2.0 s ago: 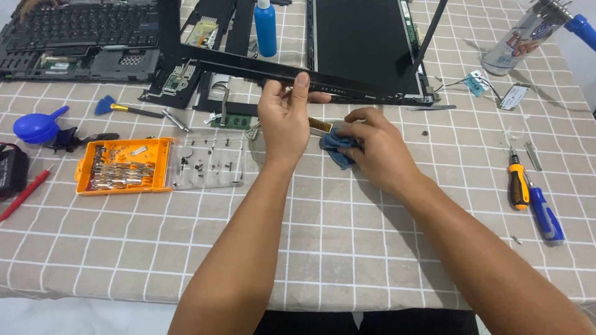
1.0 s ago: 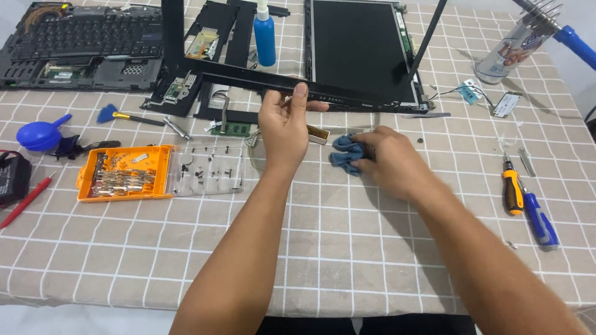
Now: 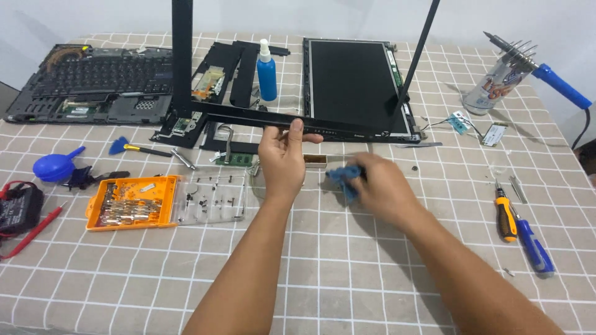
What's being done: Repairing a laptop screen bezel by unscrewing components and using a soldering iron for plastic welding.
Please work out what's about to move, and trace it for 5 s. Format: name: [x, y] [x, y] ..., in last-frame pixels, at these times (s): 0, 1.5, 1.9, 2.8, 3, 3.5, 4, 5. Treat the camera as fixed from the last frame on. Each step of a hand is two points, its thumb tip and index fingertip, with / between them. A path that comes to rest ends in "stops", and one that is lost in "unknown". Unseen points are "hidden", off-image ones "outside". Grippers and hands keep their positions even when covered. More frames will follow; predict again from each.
black laptop screen bezel: [317, 127] [346, 127] [364, 137] [406, 210] [405, 208] [410, 211] [409, 202] [389, 207]
blue cloth: [346, 179] [346, 162] stops
left hand: [295, 126]/[301, 127] [318, 137]/[332, 132] [343, 141]/[356, 137] [302, 122]/[305, 127] [325, 130]/[328, 123] [382, 200]/[371, 211] [396, 206]/[392, 202] [374, 204]/[376, 202]
right hand: [354, 179]/[348, 166] [451, 140]/[431, 161] [551, 135]/[503, 122] [519, 284]/[501, 270] [517, 281]/[502, 255] [517, 232]/[511, 211] [491, 202]/[477, 184] [398, 192]/[391, 184]

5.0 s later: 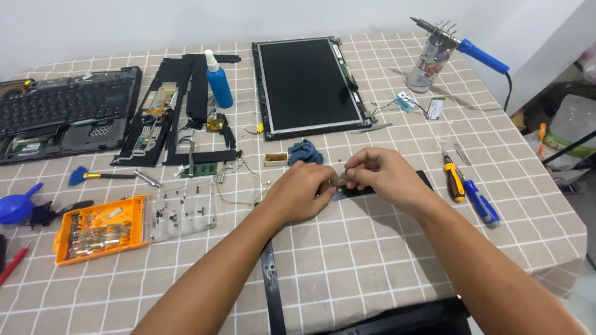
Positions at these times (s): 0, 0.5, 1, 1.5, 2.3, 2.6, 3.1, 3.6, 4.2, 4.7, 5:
left hand: [332, 191]/[333, 188] [332, 180]/[334, 173] [335, 183]/[330, 182] [334, 189]/[329, 188] [334, 189]/[325, 192] [336, 187]/[330, 188] [336, 187]/[331, 188] [336, 185]/[331, 186] [336, 185]/[331, 185] [336, 188]/[334, 186] [336, 188]/[329, 188]
right hand: [349, 175]/[343, 169] [348, 184]/[346, 174] [344, 181]/[343, 172] [350, 187]/[344, 177] [346, 187]/[342, 180] [345, 188]/[342, 180] [346, 188]/[344, 184] [342, 189]/[343, 184] [342, 191]/[343, 186] stops

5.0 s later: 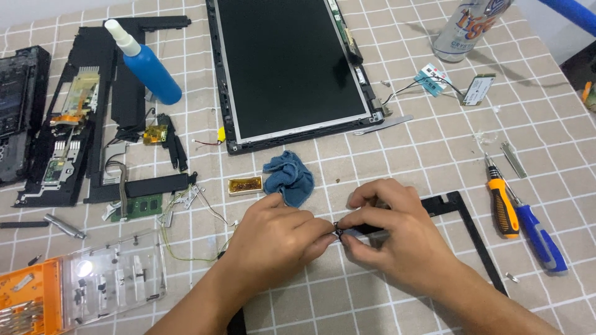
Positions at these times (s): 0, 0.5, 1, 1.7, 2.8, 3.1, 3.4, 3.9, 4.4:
right hand: [344, 241]/[340, 228] [339, 233]/[348, 226] [346, 232]/[347, 222] [345, 233]/[345, 223] [346, 228]/[339, 220] [346, 227]/[341, 221] [346, 237]/[341, 224] [345, 230]/[342, 222] [347, 240]/[340, 223]

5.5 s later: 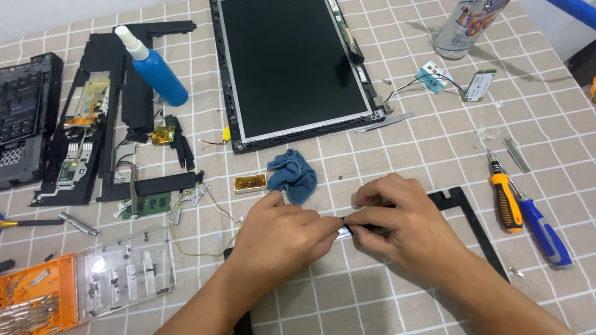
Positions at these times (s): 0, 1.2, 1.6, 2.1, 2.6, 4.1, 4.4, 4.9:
black laptop screen bezel: [348, 227] [355, 226] [359, 226] [357, 229] [344, 231] [361, 227] [361, 222] [358, 222]
blue-handled soldering iron: [577, 9] [577, 9] [577, 9] [577, 9] [577, 9] [577, 9] outside outside
left hand: [334, 226]/[329, 231] [328, 229]/[327, 237] [334, 239]/[335, 230] [336, 238]/[329, 232] [329, 237]/[328, 226] [343, 244]/[328, 244] [344, 244]/[327, 239] [343, 245]/[330, 235]
right hand: [352, 229]/[346, 222] [363, 210]/[356, 205] [486, 134]/[461, 172] [417, 187]/[418, 191] [357, 236]/[351, 227] outside [536, 18]/outside outside

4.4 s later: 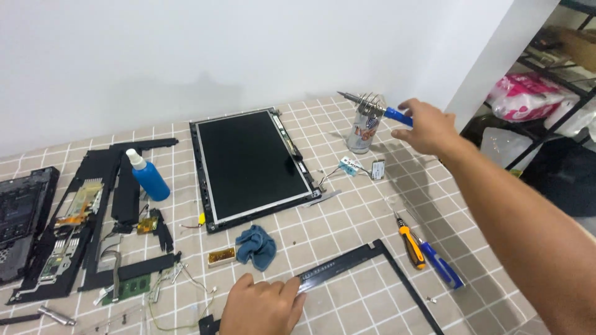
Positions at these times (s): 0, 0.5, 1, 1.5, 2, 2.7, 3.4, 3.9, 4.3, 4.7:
blue-handled soldering iron: [390, 113] [405, 108] [411, 106] [424, 100] [441, 106] [379, 254] [378, 262] stops
left hand: [303, 298]/[289, 296] [303, 300]/[292, 295] [303, 299]/[291, 291] [302, 299]/[289, 295] [302, 309]/[292, 282] [302, 312]/[294, 286] stops
right hand: [391, 132]/[401, 109] [412, 115]/[419, 108] [417, 113]/[423, 103] [430, 99]/[441, 100] [455, 114]/[454, 99] [398, 256]/[389, 245] [398, 264]/[390, 253] [398, 268]/[388, 255] [401, 269]/[393, 258] [401, 269]/[394, 257]

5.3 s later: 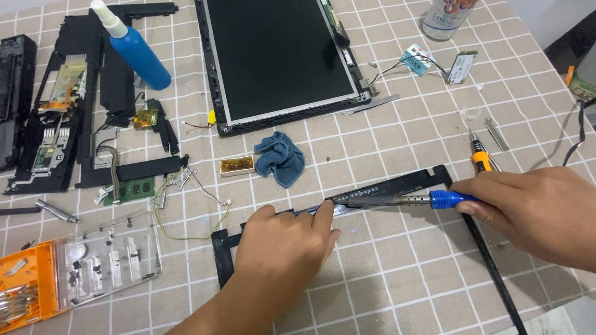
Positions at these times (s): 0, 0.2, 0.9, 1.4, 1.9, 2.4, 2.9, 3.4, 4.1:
black laptop screen bezel: [344, 202] [344, 202] [344, 202] [343, 206] [342, 206] [341, 205] [338, 209] [336, 211] [331, 222]
blue-handled soldering iron: [440, 199] [439, 202] [440, 197] [443, 203] [436, 203] [433, 202] [435, 204] [437, 204] [433, 209]
left hand: [333, 234]/[323, 207] [333, 235]/[324, 208] [330, 227]/[317, 220] [323, 216]/[323, 213] [319, 221]/[324, 212] [318, 219]/[325, 203] [320, 205]/[322, 209] [321, 207]/[318, 217] [312, 220]/[311, 231]
right hand: [465, 208]/[459, 191] [466, 210]/[460, 192] [467, 206]/[461, 187] [469, 213]/[463, 195] [462, 212]/[458, 193] [459, 211]/[452, 190] [460, 212]/[452, 194] [460, 212]/[452, 191] [456, 217]/[449, 196]

